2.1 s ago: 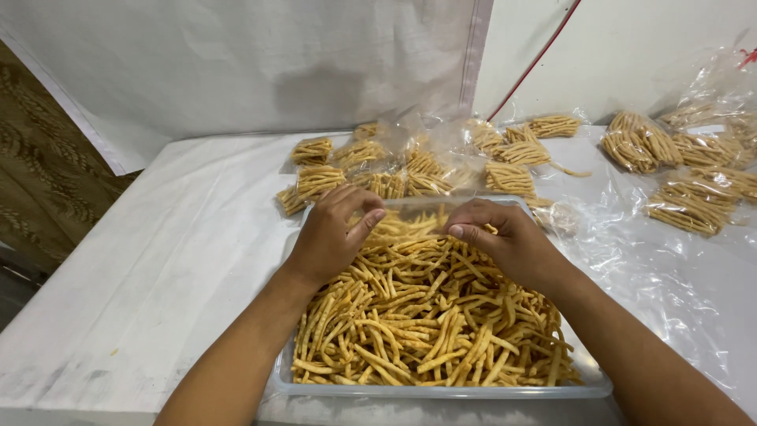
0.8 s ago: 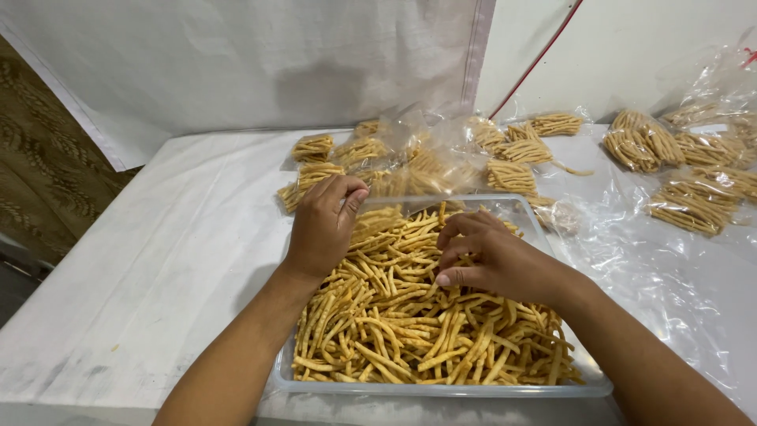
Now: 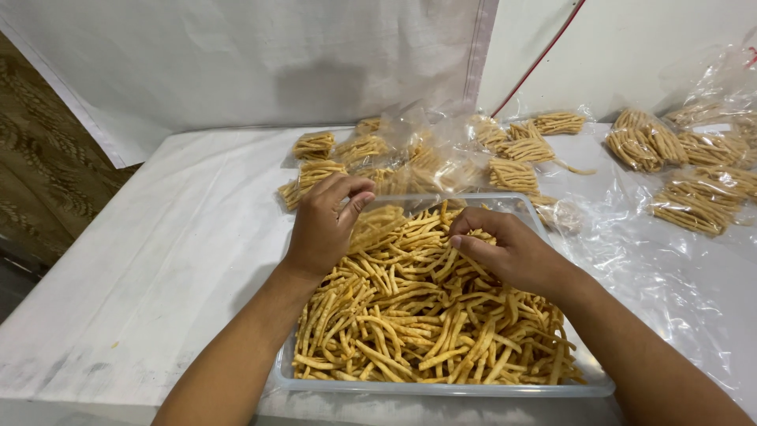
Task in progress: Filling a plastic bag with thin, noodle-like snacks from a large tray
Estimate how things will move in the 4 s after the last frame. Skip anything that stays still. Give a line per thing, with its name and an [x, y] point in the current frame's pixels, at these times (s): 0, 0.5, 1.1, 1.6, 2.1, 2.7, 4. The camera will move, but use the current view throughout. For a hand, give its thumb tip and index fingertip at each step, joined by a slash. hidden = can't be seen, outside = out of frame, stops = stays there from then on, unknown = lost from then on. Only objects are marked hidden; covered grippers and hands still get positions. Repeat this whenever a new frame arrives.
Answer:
clear plastic bag of snack sticks: [409, 196] [408, 195] [409, 194] [410, 195] [413, 197] [412, 196] [414, 219]
thin yellow snack stick: hidden hidden hidden [447, 254] [472, 204] [513, 168] [435, 218]
left hand: [373, 192]/[375, 188] [373, 193]/[373, 193] [373, 192]/[373, 193] [373, 192]/[371, 195] [369, 189]/[371, 191] [370, 194]/[370, 191] [386, 207]/[391, 205]
right hand: [452, 239]/[450, 247] [446, 294]/[418, 304] [451, 300]/[403, 292] [444, 258]/[439, 251] [472, 211]/[478, 199] [553, 161]/[562, 157] [467, 212]/[461, 204]

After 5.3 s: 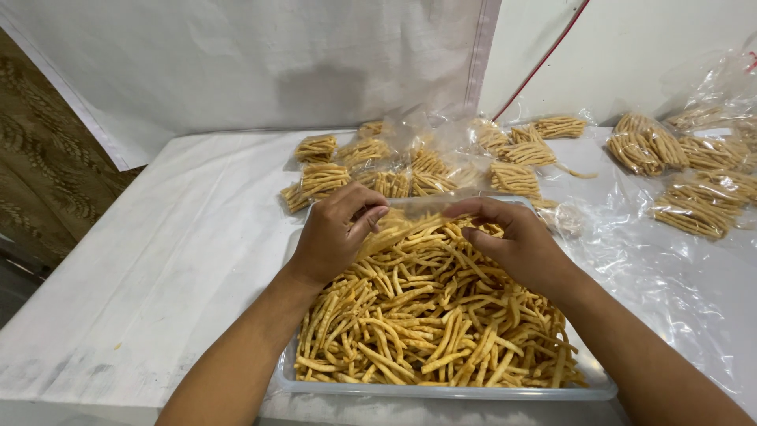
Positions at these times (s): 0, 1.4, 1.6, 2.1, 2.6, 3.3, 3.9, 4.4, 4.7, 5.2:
clear plastic bag of snack sticks: [414, 220] [416, 229] [416, 228] [416, 227] [416, 228] [411, 226] [418, 220] [417, 221] [417, 222] [421, 201]
left hand: [383, 205]/[388, 204] [398, 219]/[394, 207] [396, 221]/[395, 218] [397, 219]/[398, 217] [395, 218]/[396, 216] [386, 209]/[387, 210] [389, 211]/[390, 211] [386, 207]/[389, 209] [387, 209]/[388, 209] [376, 197]/[373, 202]
right hand: [464, 236]/[442, 210] [462, 220]/[463, 228] [462, 218]/[463, 230] [456, 231]/[457, 247] [458, 235]/[458, 248] [462, 224]/[470, 239] [479, 204]/[472, 225] [460, 220]/[458, 226] [464, 223]/[459, 232] [517, 203]/[503, 184]

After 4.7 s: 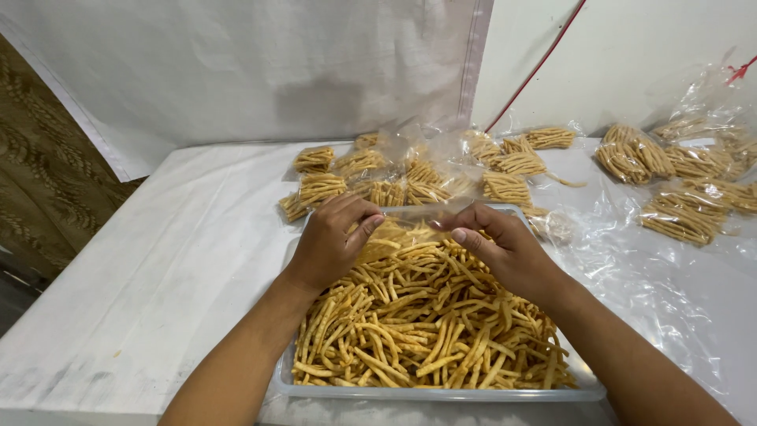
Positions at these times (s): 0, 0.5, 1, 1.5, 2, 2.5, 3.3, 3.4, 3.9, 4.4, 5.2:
clear plastic bag of snack sticks: [409, 228] [413, 208] [409, 206] [410, 206] [410, 207] [410, 207] [408, 198] [406, 196] [406, 202] [408, 208] [407, 227]
thin yellow snack stick: hidden hidden hidden hidden hidden hidden [429, 237] [428, 232] [494, 191] [472, 194] [430, 221]
left hand: [381, 216]/[382, 217] [370, 205]/[367, 210] [370, 204]/[365, 209] [370, 203]/[366, 210] [371, 205]/[367, 212] [372, 206]/[367, 212] [368, 203]/[366, 210] [367, 204]/[366, 209] [364, 201]/[364, 207] [368, 205]/[367, 208] [379, 217]/[382, 218]
right hand: [453, 229]/[449, 237] [505, 210]/[492, 192] [464, 253]/[459, 246] [448, 277]/[436, 266] [449, 276]/[432, 270] [436, 281]/[430, 279] [445, 253]/[437, 252] [450, 240]/[441, 238] [524, 179]/[512, 171] [506, 189]/[502, 177] [461, 218]/[465, 209]

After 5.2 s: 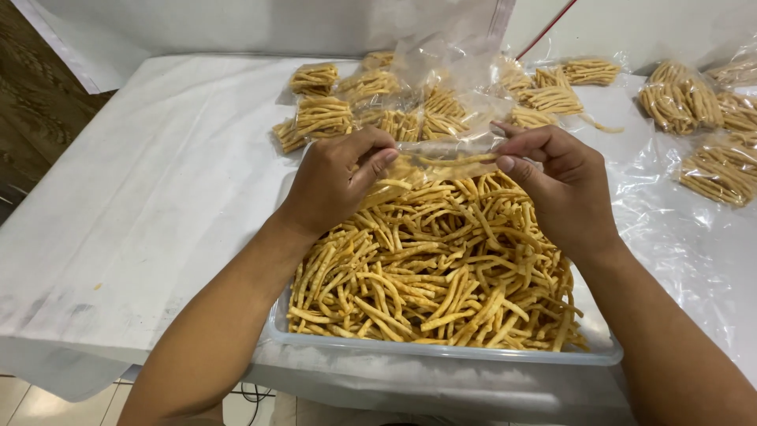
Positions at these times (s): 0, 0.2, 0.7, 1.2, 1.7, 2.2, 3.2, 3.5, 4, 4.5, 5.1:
clear plastic bag of snack sticks: [428, 166] [431, 165] [432, 187] [433, 186] [427, 181] [430, 186] [427, 163] [421, 141] stops
thin yellow snack stick: [457, 160] [458, 160] [444, 176] hidden hidden hidden hidden hidden hidden hidden hidden
thin yellow snack stick: hidden hidden hidden hidden hidden hidden hidden hidden hidden [479, 201] [489, 184]
left hand: [394, 150]/[397, 152] [399, 152]/[403, 150] [408, 167]/[415, 166] [407, 169]/[412, 166] [404, 159]/[408, 159] [407, 167]/[414, 162] [387, 140]/[389, 142] [382, 130]/[379, 134] stops
right hand: [497, 158]/[503, 147] [497, 153]/[499, 142] [480, 184]/[487, 171] [488, 193]/[459, 177] [499, 174]/[449, 166] [462, 209]/[438, 191] [503, 158]/[508, 147] [487, 203]/[450, 177] [476, 220]/[435, 203] [462, 212]/[447, 204] [495, 183]/[504, 180]

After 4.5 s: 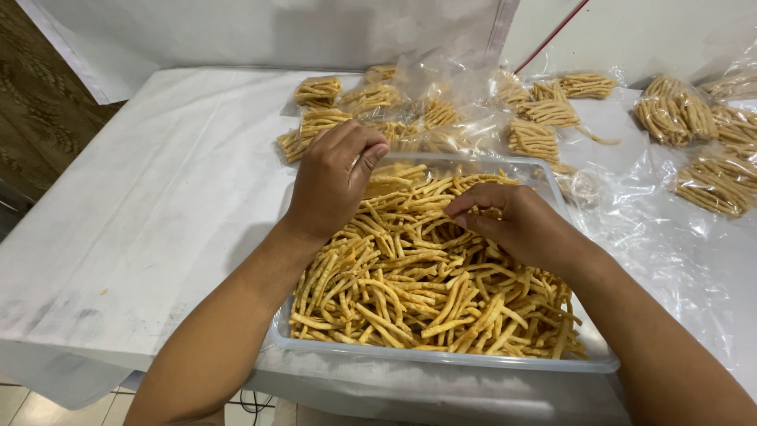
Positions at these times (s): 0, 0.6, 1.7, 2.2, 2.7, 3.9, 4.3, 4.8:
clear plastic bag of snack sticks: [423, 154] [427, 154] [424, 149] [429, 152] [430, 157] [432, 178] stops
thin yellow snack stick: [478, 211] [488, 194] [546, 127] [532, 127] [509, 142] hidden hidden hidden
left hand: [386, 143]/[385, 149] [384, 143]/[383, 149] [380, 142]/[378, 144] [387, 150]/[383, 149] [389, 147]/[385, 153] [394, 157]/[399, 160] [399, 165]/[405, 164] [392, 153]/[399, 158]
right hand: [461, 221]/[446, 214] [493, 193]/[501, 191] [586, 118]/[599, 120] [579, 125]/[596, 125] [550, 134]/[564, 132] [513, 154]/[471, 166] [477, 194]/[454, 169] [473, 192]/[465, 176]

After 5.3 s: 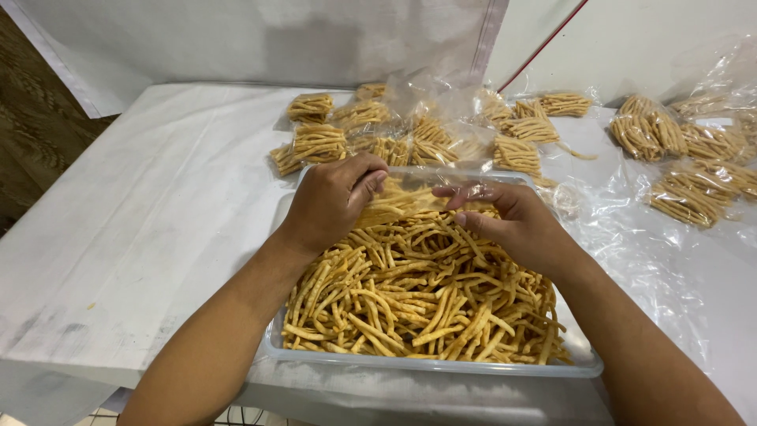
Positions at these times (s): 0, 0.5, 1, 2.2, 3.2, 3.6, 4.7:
clear plastic bag of snack sticks: [421, 195] [425, 207] [418, 177] [413, 172] [422, 185] [424, 191] [433, 198]
thin yellow snack stick: hidden hidden hidden hidden [504, 167] [459, 182] [440, 194]
left hand: [386, 172]/[390, 174] [392, 184]/[398, 184] [380, 168]/[383, 170] [373, 159]/[377, 165] [385, 177]/[387, 175] [386, 176]/[392, 178] [396, 190]/[406, 186]
right hand: [451, 220]/[443, 209] [439, 242]/[432, 232] [491, 176]/[503, 153] [448, 226]/[413, 196] [518, 160]/[539, 143] [493, 172]/[503, 165] [471, 186]/[471, 181]

